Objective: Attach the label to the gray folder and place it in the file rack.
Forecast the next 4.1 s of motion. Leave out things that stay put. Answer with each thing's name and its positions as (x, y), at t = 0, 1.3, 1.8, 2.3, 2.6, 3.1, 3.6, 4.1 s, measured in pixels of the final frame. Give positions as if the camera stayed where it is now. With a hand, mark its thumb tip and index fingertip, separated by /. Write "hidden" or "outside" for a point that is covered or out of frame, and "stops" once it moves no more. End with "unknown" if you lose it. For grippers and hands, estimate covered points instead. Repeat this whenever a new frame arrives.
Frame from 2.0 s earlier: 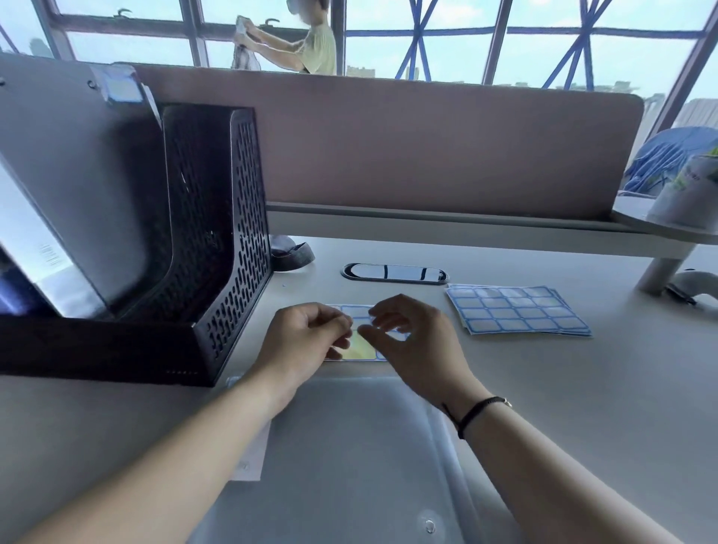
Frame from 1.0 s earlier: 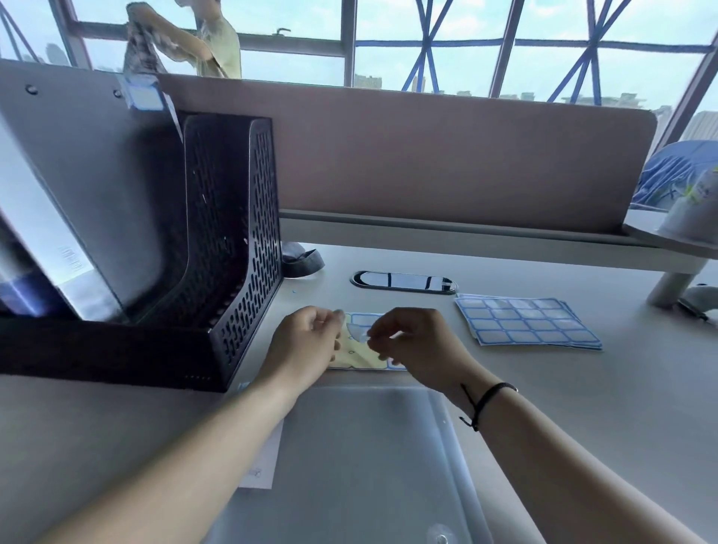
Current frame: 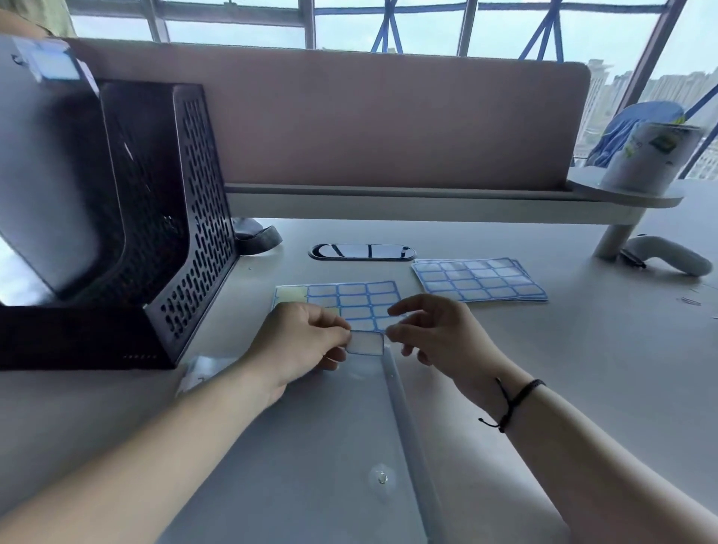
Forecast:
small blue-bordered white label: (366, 343) (371, 358) (370, 360) (371, 360) (371, 360) (365, 363) (363, 365) (372, 363)
left hand: (345, 334)/(347, 335) (356, 346)/(353, 349) (356, 351)/(352, 344) (359, 355)/(349, 350) (360, 358)/(357, 357) (350, 369)/(361, 375) (340, 372)/(373, 361) (340, 379)/(390, 364)
right hand: (387, 332)/(389, 318) (382, 347)/(398, 318) (378, 348)/(397, 317) (380, 348)/(395, 321) (383, 349)/(397, 325) (382, 371)/(349, 363) (400, 374)/(371, 366) (412, 377)/(372, 366)

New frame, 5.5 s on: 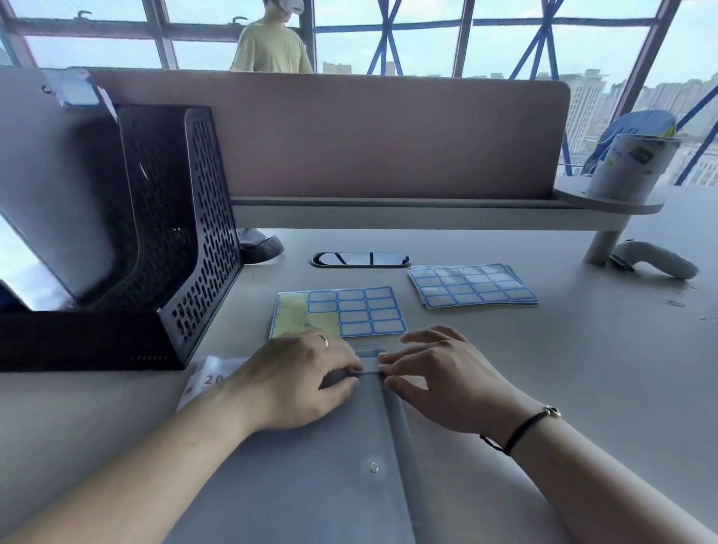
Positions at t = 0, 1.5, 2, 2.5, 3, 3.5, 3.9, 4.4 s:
translucent gray folder: (292, 451) (278, 513) (269, 517) (102, 438) outside outside outside outside
small blue-bordered white label: (369, 365) (80, 98) stops
left hand: (355, 377)/(362, 369) (183, 465)/(182, 412) (182, 488)/(182, 476) outside outside outside outside outside
right hand: (388, 376)/(377, 371) (368, 448)/(366, 434) (329, 512)/(360, 433) (151, 491)/(155, 389) outside outside outside/(22, 187) (10, 296)/(54, 247)

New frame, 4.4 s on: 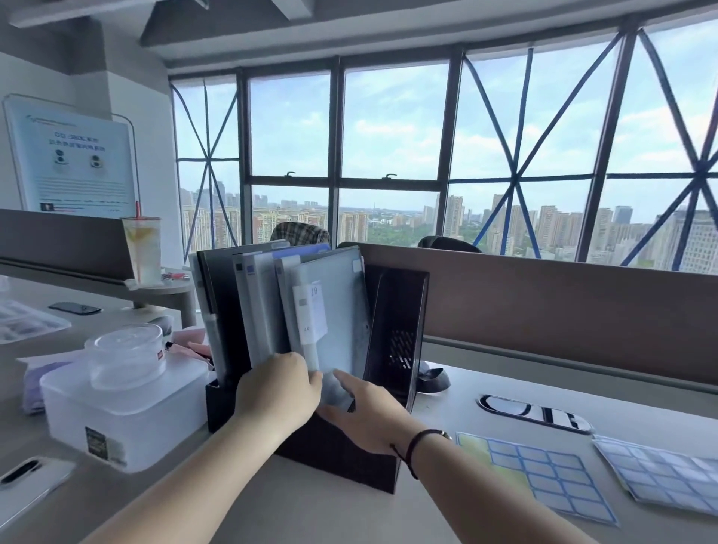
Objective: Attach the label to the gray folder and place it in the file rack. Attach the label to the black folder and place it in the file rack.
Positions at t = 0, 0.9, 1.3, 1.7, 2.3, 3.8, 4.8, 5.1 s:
translucent gray folder: (330, 342) (310, 326) stops
left hand: (317, 363)/(296, 387) (610, 501)/(601, 437) outside outside unknown
right hand: (321, 405)/(335, 369) outside/(657, 514) outside unknown

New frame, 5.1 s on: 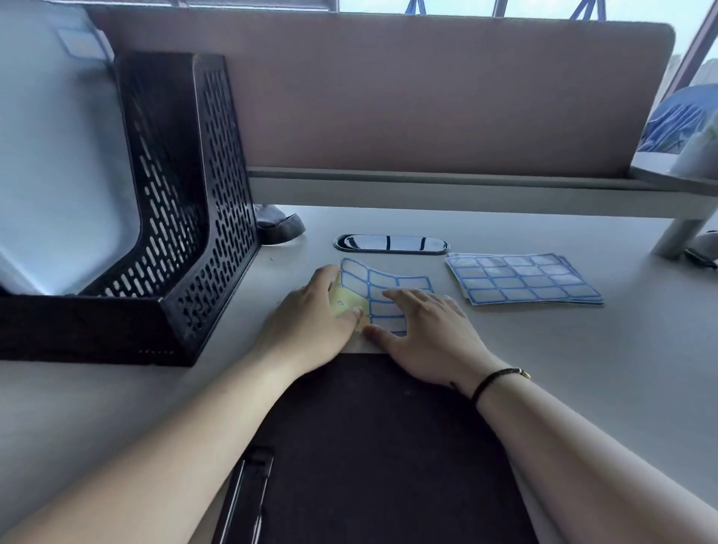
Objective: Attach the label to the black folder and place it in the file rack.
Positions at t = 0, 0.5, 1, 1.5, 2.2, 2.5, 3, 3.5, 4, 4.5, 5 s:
partly used label sheet with yellow backing: (371, 298) (370, 302) (378, 303) (387, 301) (387, 286) (375, 296) (376, 295) (377, 294) (380, 297) stops
left hand: (359, 306)/(343, 269) (352, 291)/(321, 239) (352, 304)/(326, 228) (360, 305)/(363, 249) (364, 301)/(356, 236) (369, 302)/(353, 231) (371, 301)/(354, 232) (370, 300)/(352, 236) (367, 296)/(346, 249) (372, 301)/(353, 251) (370, 299)/(354, 252)
right hand: (365, 322)/(382, 286) (367, 323)/(384, 287) (364, 309)/(375, 275) (358, 305)/(373, 269) (370, 314)/(367, 275) (366, 311)/(369, 273) (367, 309)/(376, 270) (377, 306)/(384, 283) (370, 316)/(382, 284) (362, 310)/(378, 285) (366, 313)/(386, 288)

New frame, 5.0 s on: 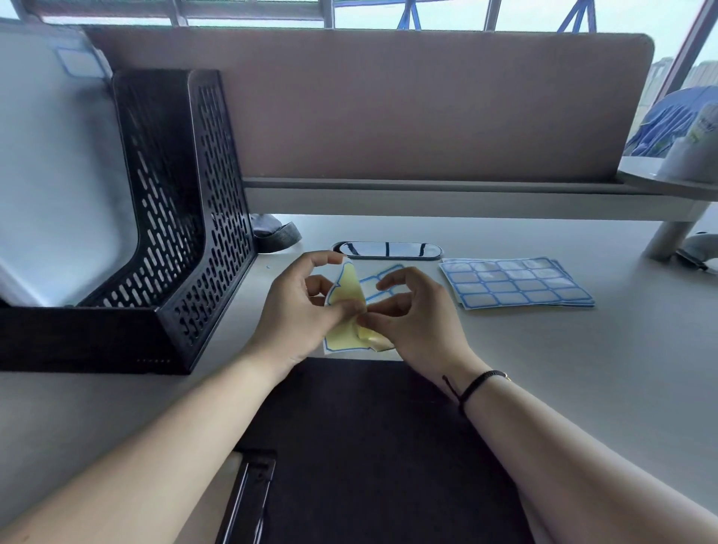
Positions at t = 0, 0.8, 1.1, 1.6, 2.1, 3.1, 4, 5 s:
small blue-bordered white label: hidden (372, 307) (379, 305) (395, 295) (376, 284) (450, 350) (439, 378) (440, 380)
left hand: (363, 305)/(346, 260) (363, 304)/(334, 237) (360, 306)/(335, 239) (344, 303)/(324, 251) (324, 277)/(294, 250) (434, 338)/(434, 316) (435, 360)/(422, 351) (429, 372)/(437, 373)
right hand: (359, 319)/(378, 294) (365, 314)/(379, 293) (375, 308)/(385, 291) (412, 295)/(416, 279) (389, 283)/(392, 285) (464, 339)/(474, 322) (451, 366)/(467, 326) (455, 370)/(469, 331)

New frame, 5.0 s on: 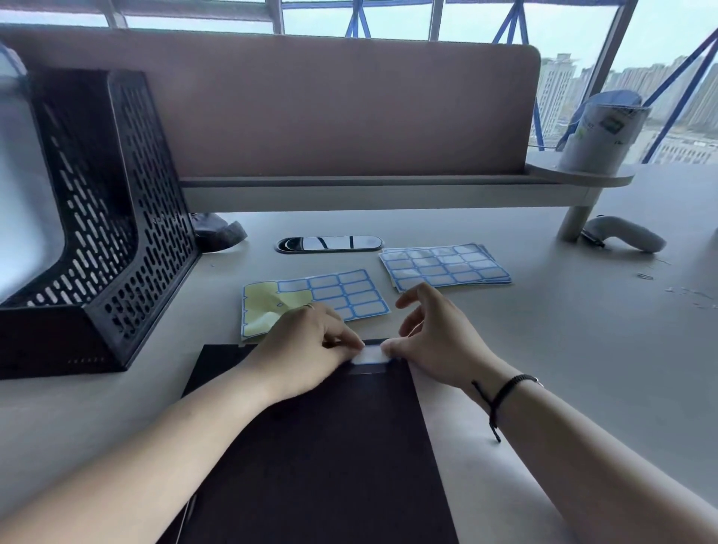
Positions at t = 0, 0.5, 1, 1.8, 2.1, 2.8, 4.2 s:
black folder with clip: (314, 454) (314, 454) (314, 454) (314, 454) (314, 454) (314, 454) (288, 482)
small blue-bordered white label: (370, 354) (368, 355) (372, 356) (362, 356) (357, 355) (367, 357) (360, 388)
left hand: (359, 348)/(366, 347) (354, 354)/(357, 357) (361, 374)/(380, 362) (352, 374)/(348, 370) (357, 371)/(351, 369) (363, 380)/(363, 358) (188, 487)/(174, 382)
right hand: (383, 345)/(395, 309) (390, 351)/(376, 327) (395, 356)/(368, 352) (396, 352)/(373, 354) (384, 365)/(347, 357) (398, 354)/(372, 357) (332, 494)/(320, 430)

